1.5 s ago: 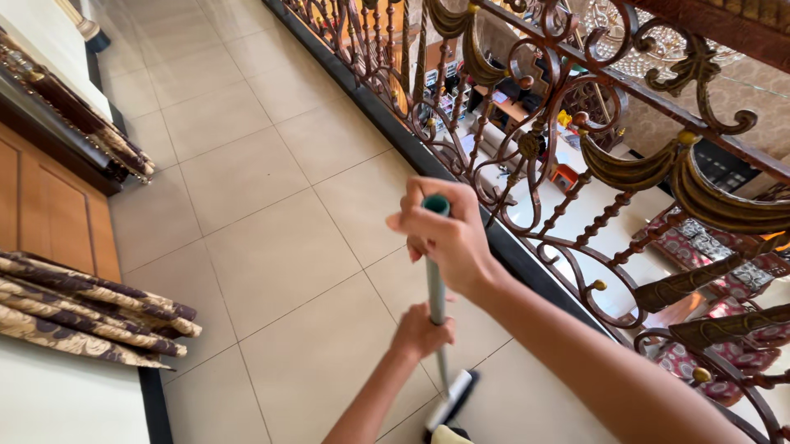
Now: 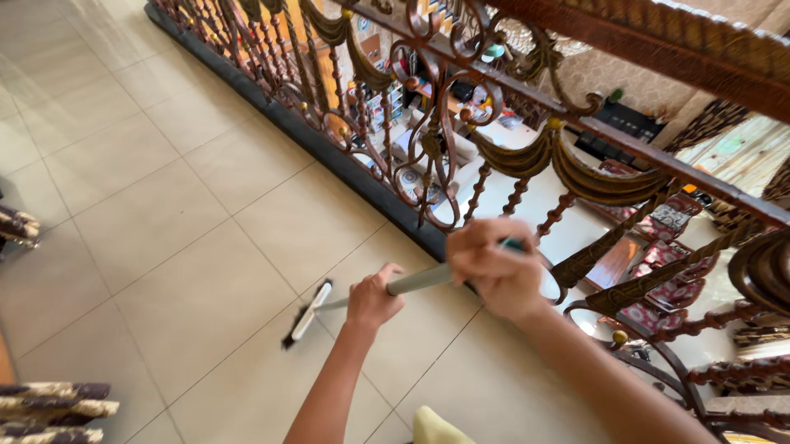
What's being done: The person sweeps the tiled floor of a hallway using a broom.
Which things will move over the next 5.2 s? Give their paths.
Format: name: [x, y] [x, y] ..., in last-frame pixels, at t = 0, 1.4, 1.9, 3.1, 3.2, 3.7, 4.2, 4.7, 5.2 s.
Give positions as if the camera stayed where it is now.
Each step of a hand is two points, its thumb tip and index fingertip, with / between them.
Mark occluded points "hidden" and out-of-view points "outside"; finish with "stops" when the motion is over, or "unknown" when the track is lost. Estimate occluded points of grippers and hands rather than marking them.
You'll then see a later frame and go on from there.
broom with grey handle: [405, 285] [443, 170] [456, 144] [418, 167] [415, 171] [410, 208] [371, 231] [343, 242] [291, 277]
left hand: [396, 287]/[400, 270] [443, 195]/[440, 185] [459, 173]/[456, 158] [416, 180]/[384, 160] [419, 187]/[384, 166] [406, 222]/[373, 219] [364, 221]/[354, 224] [351, 267]/[310, 261] [289, 275]/[269, 275]
right hand: [480, 246]/[495, 258] [516, 77]/[528, 83] [469, 61]/[477, 68] [422, 116]/[442, 115] [427, 128]/[449, 124] [370, 101]/[397, 105] [370, 191]/[395, 183] [293, 78]/[322, 80] [252, 232]/[281, 217]

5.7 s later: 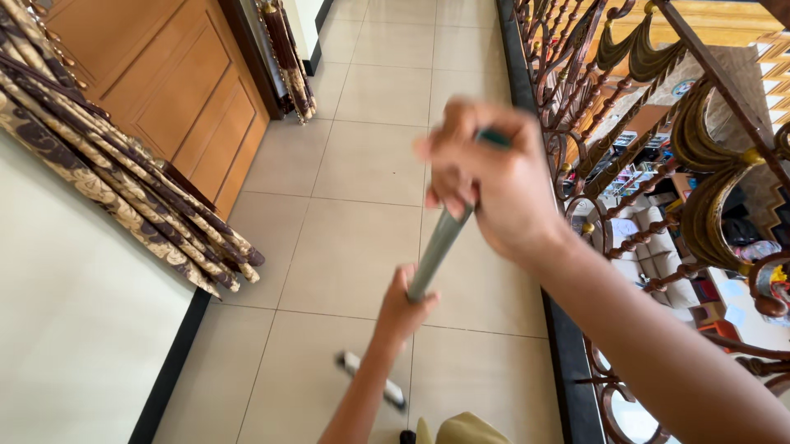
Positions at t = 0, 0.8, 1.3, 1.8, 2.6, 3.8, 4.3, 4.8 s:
broom with grey handle: [421, 284] [417, 285] [339, 327] [311, 277] [186, 290] [96, 278] [127, 286] [109, 257]
left hand: [437, 296]/[417, 270] [435, 289]/[410, 263] [357, 325]/[339, 300] [331, 281]/[318, 249] [264, 281]/[255, 254] [188, 268]/[197, 243] [193, 300]/[189, 283] [167, 241]/[171, 239]
right hand: [428, 158]/[457, 177] [454, 143]/[481, 169] [310, 282]/[345, 288] [254, 184]/[300, 213] [73, 302]/[101, 301] outside [58, 157]/[64, 172] [13, 265]/[37, 263]

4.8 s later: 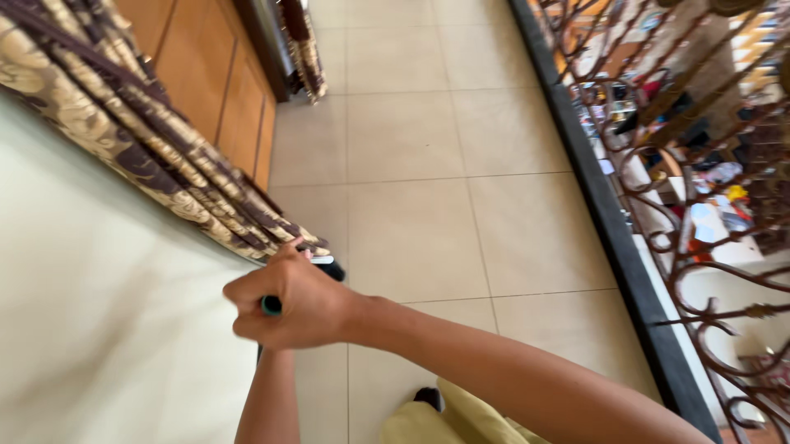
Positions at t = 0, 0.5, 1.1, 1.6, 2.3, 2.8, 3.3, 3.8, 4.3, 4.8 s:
broom with grey handle: [286, 286] [319, 243] [333, 307] [419, 300] [605, 291] [647, 300] outside outside outside outside
left hand: [306, 256]/[308, 253] [344, 240]/[323, 228] [362, 269]/[343, 248] [436, 295]/[415, 276] [580, 303]/[576, 278] [608, 312]/[627, 299] [755, 345]/[769, 321] [768, 408]/[766, 399] [726, 292]/[746, 281] outside
right hand: [241, 318]/[274, 311] [252, 62]/[302, 107] [288, 350]/[332, 345] [398, 186]/[454, 204] outside [786, 275]/outside outside outside outside outside

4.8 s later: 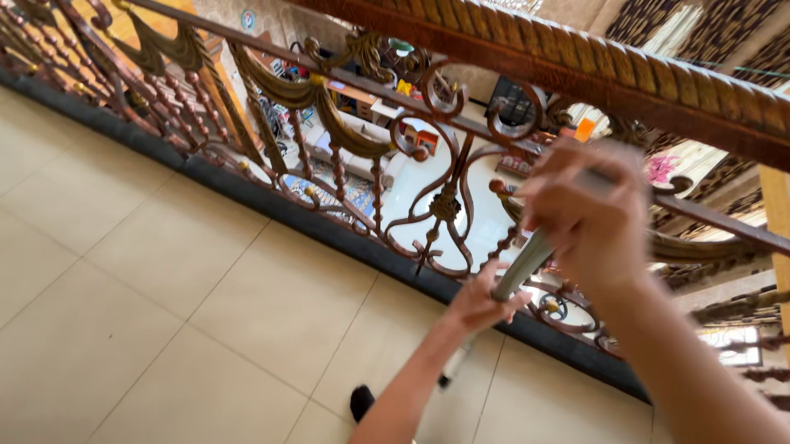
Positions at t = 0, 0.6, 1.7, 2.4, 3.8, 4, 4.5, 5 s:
broom with grey handle: [509, 284] [336, 203] [284, 133] [281, 262] [241, 212] [201, 310] outside [153, 368]
left hand: [525, 298]/[508, 270] [344, 220]/[338, 198] [306, 163]/[294, 137] [304, 282]/[265, 278] [277, 216]/[234, 208] [244, 301]/[189, 305] [203, 415]/[197, 398] [210, 330]/[180, 334]
right hand: [546, 196]/[555, 204] [356, 177]/[375, 185] [252, 31]/[281, 42] [191, 209]/[240, 197] [172, 114]/[204, 114] [40, 151]/[65, 169] outside outside

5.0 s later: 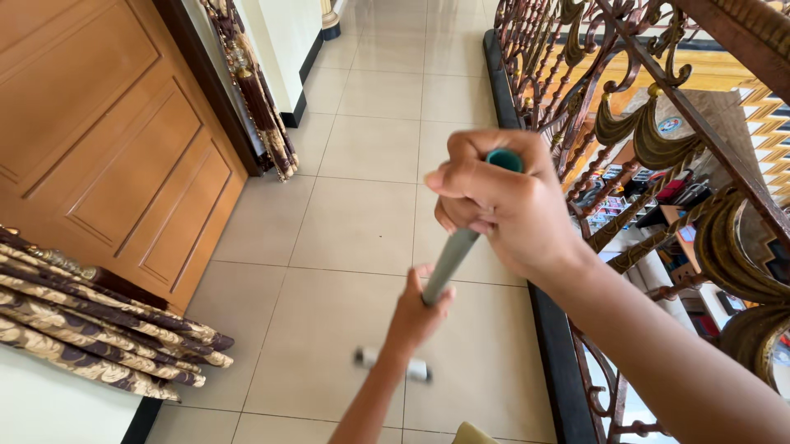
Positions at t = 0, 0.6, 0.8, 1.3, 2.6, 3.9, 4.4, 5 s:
broom with grey handle: [436, 287] [400, 304] [373, 269] [270, 319] [176, 231] [206, 186] [227, 132] [148, 187]
left hand: [449, 292]/[431, 271] [419, 300]/[415, 274] [386, 283]/[381, 253] [296, 346]/[293, 320] [228, 232]/[234, 217] [244, 213]/[248, 198] [262, 156]/[268, 136] [189, 229]/[206, 223]
right hand: [444, 192]/[474, 214] [373, 344]/[386, 348] [358, 209]/[377, 224] [206, 244]/[240, 261] [90, 189]/[116, 206] [178, 130]/[184, 137] [220, 57]/[241, 79] [136, 85]/[141, 100]

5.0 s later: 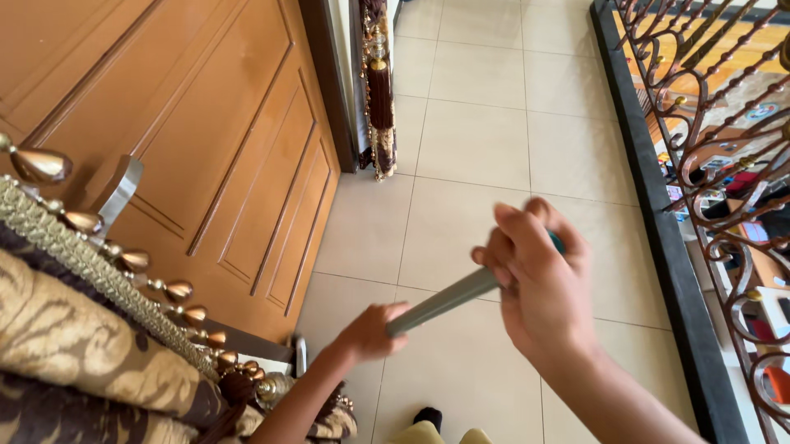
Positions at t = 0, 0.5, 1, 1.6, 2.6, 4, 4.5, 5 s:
broom with grey handle: [407, 321] [393, 348] [447, 264] [439, 284] [527, 250] [504, 294] [605, 328] [592, 294]
left hand: [403, 339]/[417, 326] [388, 360]/[407, 350] [454, 250]/[459, 245] [417, 296]/[433, 286] [498, 268]/[500, 232] [500, 273]/[499, 258] [584, 344]/[588, 321] [569, 293]/[574, 272]
right hand: [503, 214]/[534, 256] [420, 281]/[459, 297] [471, 279]/[497, 297] [549, 253]/[575, 296] [721, 169]/[737, 217] [544, 297]/[573, 313] [740, 212]/[781, 237] [679, 312]/[707, 335]

